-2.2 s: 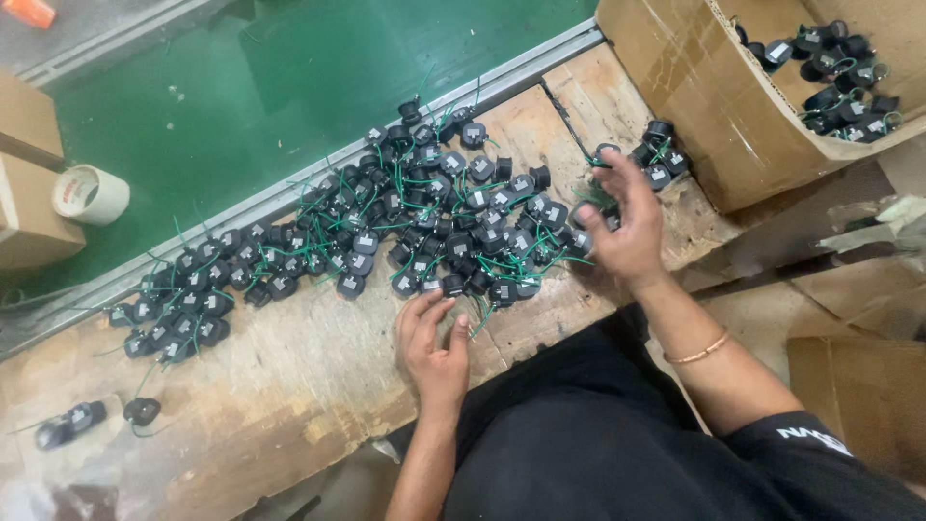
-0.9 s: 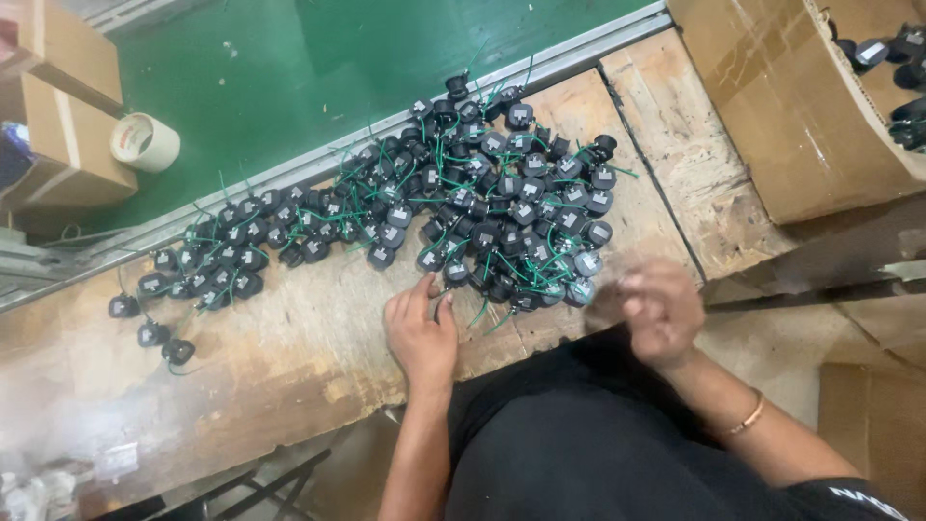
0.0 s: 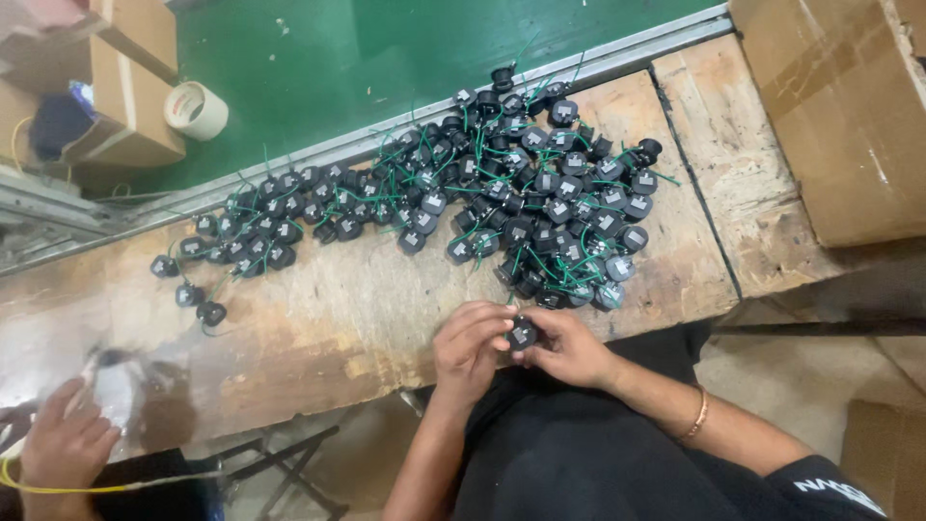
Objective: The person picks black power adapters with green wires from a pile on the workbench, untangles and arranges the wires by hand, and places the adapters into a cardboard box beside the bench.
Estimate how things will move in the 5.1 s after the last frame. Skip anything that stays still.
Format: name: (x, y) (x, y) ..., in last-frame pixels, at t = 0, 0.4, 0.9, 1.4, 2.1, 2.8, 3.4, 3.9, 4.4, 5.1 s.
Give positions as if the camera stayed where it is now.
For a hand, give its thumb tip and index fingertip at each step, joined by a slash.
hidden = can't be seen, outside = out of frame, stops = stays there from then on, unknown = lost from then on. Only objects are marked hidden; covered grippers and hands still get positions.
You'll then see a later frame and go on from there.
black adapter with green wire: (462, 249) (462, 249) (445, 320) (511, 335) (516, 324) hidden hidden hidden hidden hidden
black adapter with green wire: (485, 242) (485, 242) (485, 242) (485, 242) (485, 242) (506, 331) (529, 340) (524, 336) (526, 340) (554, 312)
black adapter with green wire: hidden hidden hidden hidden hidden hidden (473, 289) (464, 312) (503, 327) (532, 310)
black adapter with green wire: (411, 242) (411, 242) (411, 242) (411, 242) (411, 242) (411, 242) (411, 242) (411, 242) (411, 242) (402, 259)
left hand: (510, 332)/(504, 323) (464, 293)/(454, 285) (452, 308)/(444, 299) (501, 341)/(486, 328) (464, 271)/(458, 254) (492, 336)/(481, 325) (471, 298)/(467, 270) (468, 316)/(456, 301) (479, 330)/(476, 323) (415, 256)/(394, 248)
right hand: (516, 356)/(506, 324) (501, 360)/(501, 338) (504, 341)/(496, 303) (495, 349)/(500, 335) (500, 345)/(498, 311) (492, 349)/(492, 322) (493, 355)/(512, 337) (493, 346)/(491, 306) (492, 344)/(498, 313) (532, 332)/(516, 306)

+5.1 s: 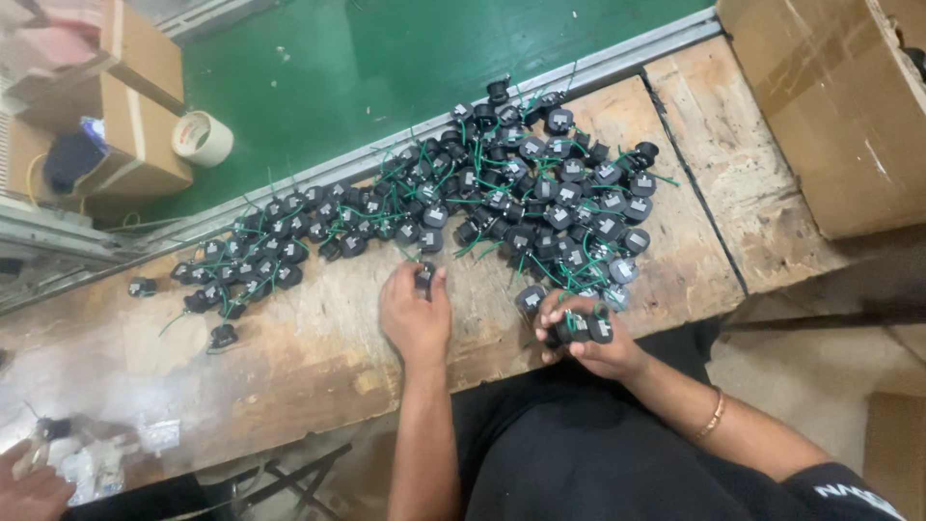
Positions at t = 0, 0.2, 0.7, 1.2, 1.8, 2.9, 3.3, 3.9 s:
black adapter with green wire: (599, 329) (602, 323) (597, 328) (598, 343) (594, 350) hidden hidden hidden
black adapter with green wire: (425, 278) (414, 287) (546, 339) (547, 356) (547, 367) hidden hidden hidden
black adapter with green wire: (430, 240) (430, 240) (430, 240) (430, 240) (430, 240) (492, 327) (522, 329) (528, 340)
left hand: (439, 274)/(416, 266) (430, 293)/(410, 282) (523, 336)/(526, 326) (539, 348)/(524, 345) (541, 350)/(524, 350) (487, 318)/(485, 311) (515, 330)/(513, 323) (451, 254)/(455, 222)
right hand: (575, 352)/(554, 323) (582, 342)/(560, 308) (563, 343)/(555, 313) (561, 360)/(551, 330) (557, 370)/(547, 339) (539, 363)/(532, 310) (513, 354)/(515, 323) (520, 353)/(507, 321)

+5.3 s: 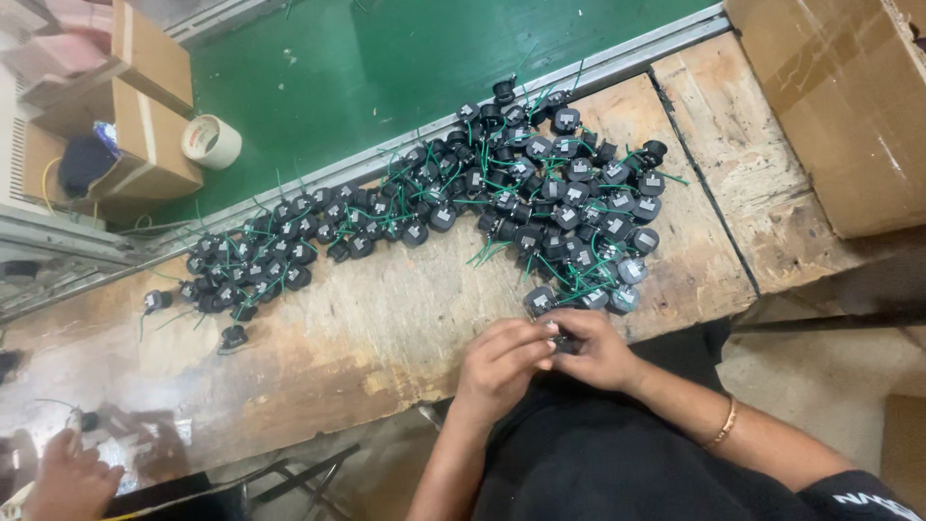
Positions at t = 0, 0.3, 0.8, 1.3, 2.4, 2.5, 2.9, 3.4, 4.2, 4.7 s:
black adapter with green wire: (564, 343) (547, 353) (552, 344) (558, 347) hidden hidden hidden hidden hidden hidden
black adapter with green wire: hidden hidden hidden (427, 310) (557, 366) (569, 365) (573, 355) (574, 354) (591, 350) (595, 324)
black adapter with green wire: hidden hidden hidden (415, 258) (415, 258) (415, 258) (415, 268) (546, 352) (560, 353) (569, 315)
black adapter with green wire: hidden hidden hidden (438, 285) (438, 285) (438, 285) (438, 285) (438, 285) (438, 285) (530, 358)
left hand: (551, 356)/(547, 344) (555, 349)/(527, 337) (452, 253)/(429, 231) (430, 291)/(421, 279) (551, 346)/(529, 341) (510, 319)/(495, 319) (419, 259)/(414, 242) (528, 329)/(538, 323) (450, 304)/(426, 292) (512, 332)/(508, 322)
right hand: (543, 359)/(540, 331) (536, 366)/(534, 342) (545, 361)/(527, 333) (546, 355)/(531, 349) (536, 389)/(540, 360) (538, 384)/(548, 360) (539, 380)/(552, 357) (541, 376)/(530, 327) (554, 379)/(544, 340) (576, 340)/(549, 298)

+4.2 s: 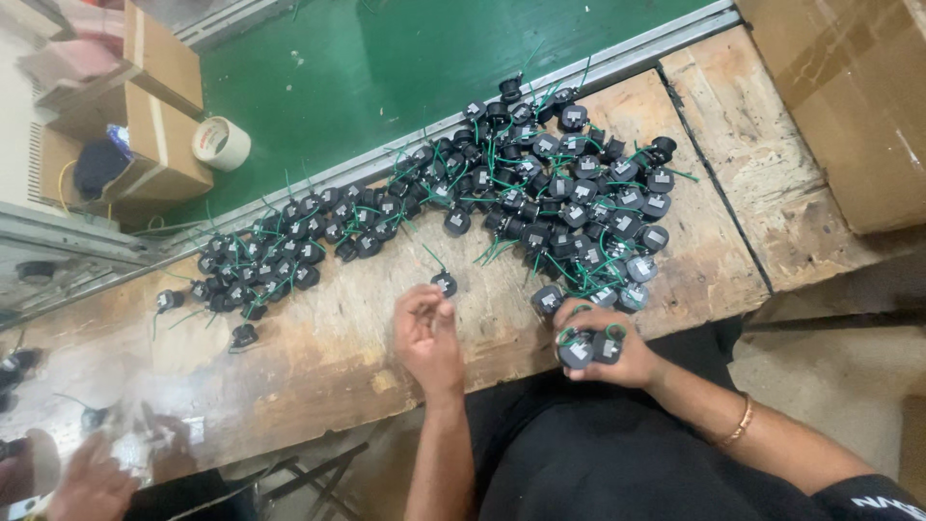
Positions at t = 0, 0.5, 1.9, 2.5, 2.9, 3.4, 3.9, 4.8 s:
black adapter with green wire: (608, 347) (612, 320) (594, 351) (586, 355) (583, 349) (575, 349) (580, 357) (569, 353)
black adapter with green wire: (576, 350) (584, 311) (564, 340) (558, 345) (556, 343) (548, 340) (550, 351) (543, 348)
black adapter with green wire: (444, 284) (547, 355) (540, 353) (530, 360) (528, 351) (515, 351) (522, 358) (510, 355)
cluster of black adapters: (268, 256) (268, 256) (260, 258) (229, 281) (245, 262) (317, 263) (409, 257) (411, 256)
left hand: (463, 301)/(439, 289) (526, 329)/(522, 319) (378, 172)/(331, 142) (474, 274)/(438, 233) (222, 250)/(197, 249) (308, 211)/(280, 190) (370, 224)/(347, 199) (289, 244)/(267, 225)
right hand: (569, 377)/(559, 338) (593, 337)/(564, 295) (546, 370)/(535, 337) (550, 375)/(539, 346) (549, 369)/(537, 340) (539, 369)/(529, 342) (546, 373)/(535, 350) (537, 371)/(526, 347)

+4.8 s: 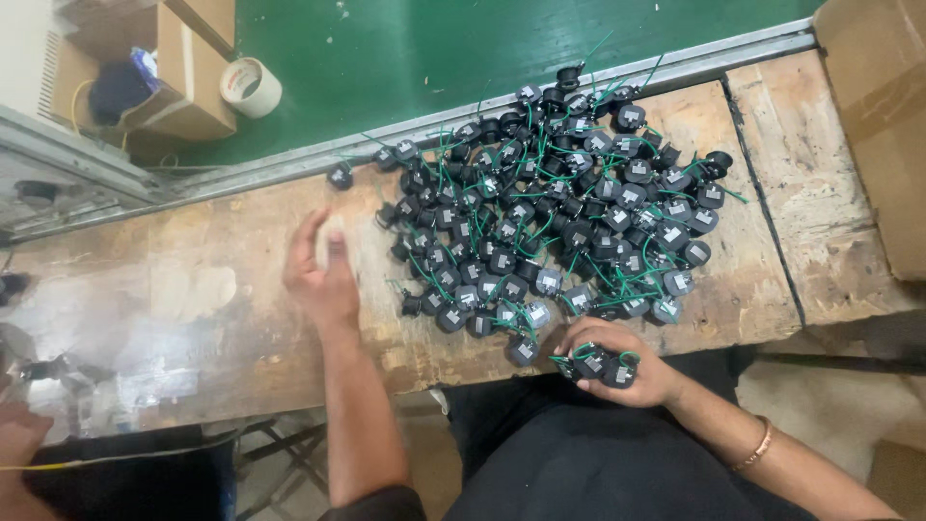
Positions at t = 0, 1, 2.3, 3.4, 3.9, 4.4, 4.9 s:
black adapter with green wire: (621, 372) (656, 366) (673, 378) hidden hidden hidden hidden
black adapter with green wire: (590, 362) (628, 353) (628, 354) hidden hidden hidden hidden
black adapter with green wire: (569, 368) (600, 366) hidden hidden hidden hidden hidden
black adapter with green wire: hidden (397, 313) (614, 376) hidden hidden hidden hidden
black adapter with green wire: (412, 305) (412, 305) (412, 305) (411, 307) (584, 401) (579, 413) hidden
left hand: (339, 209)/(316, 184) (377, 295)/(302, 289) (599, 372)/(591, 375) (401, 301)/(396, 292) (581, 380)/(586, 380) (572, 398)/(533, 389) (455, 290)/(459, 278)
right hand: (581, 386)/(573, 359) (611, 381)/(601, 346) (617, 385)/(648, 348) outside (583, 423)/(565, 383) (571, 435)/(567, 405) (577, 418)/(565, 402)

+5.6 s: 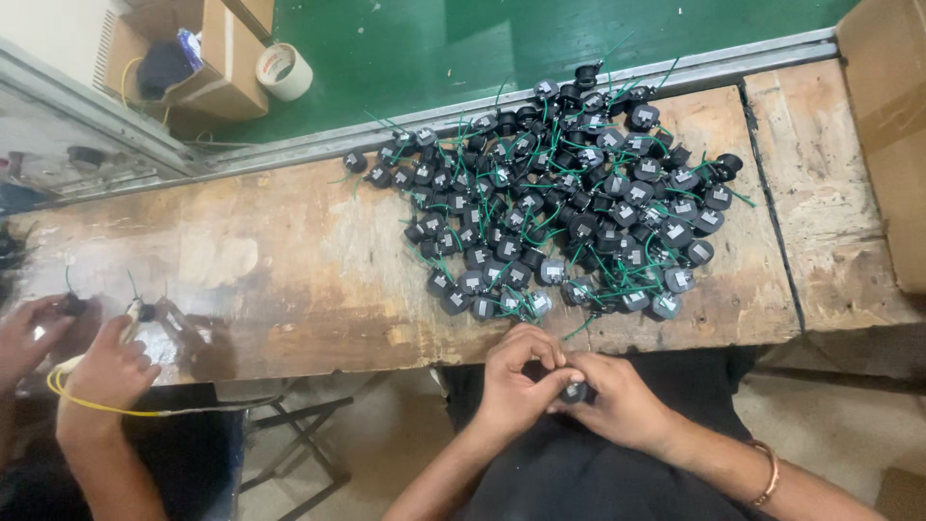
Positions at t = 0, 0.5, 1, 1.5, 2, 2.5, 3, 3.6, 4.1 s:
black adapter with green wire: (574, 391) (604, 375) (594, 373) hidden hidden hidden hidden hidden hidden
black adapter with green wire: hidden hidden (423, 268) (591, 380) (584, 389) (618, 377) (610, 372) (590, 387) (633, 362)
black adapter with green wire: hidden hidden hidden hidden hidden (452, 291) (497, 346) (562, 383) (604, 348)
left hand: (574, 375)/(552, 367) (525, 351)/(518, 338) (417, 259)/(398, 246) (567, 365)/(570, 356) (530, 354)/(510, 356) (449, 284)/(426, 260) (493, 330)/(484, 317) (561, 362)/(538, 360) (503, 332)/(481, 313)
right hand: (555, 406)/(558, 365) (578, 398)/(585, 340) (579, 401)/(557, 391) (564, 408)/(561, 367) (559, 398)/(576, 373) (571, 390)/(571, 349) (569, 391)/(565, 333) (557, 397)/(559, 365) (599, 375)/(592, 337)

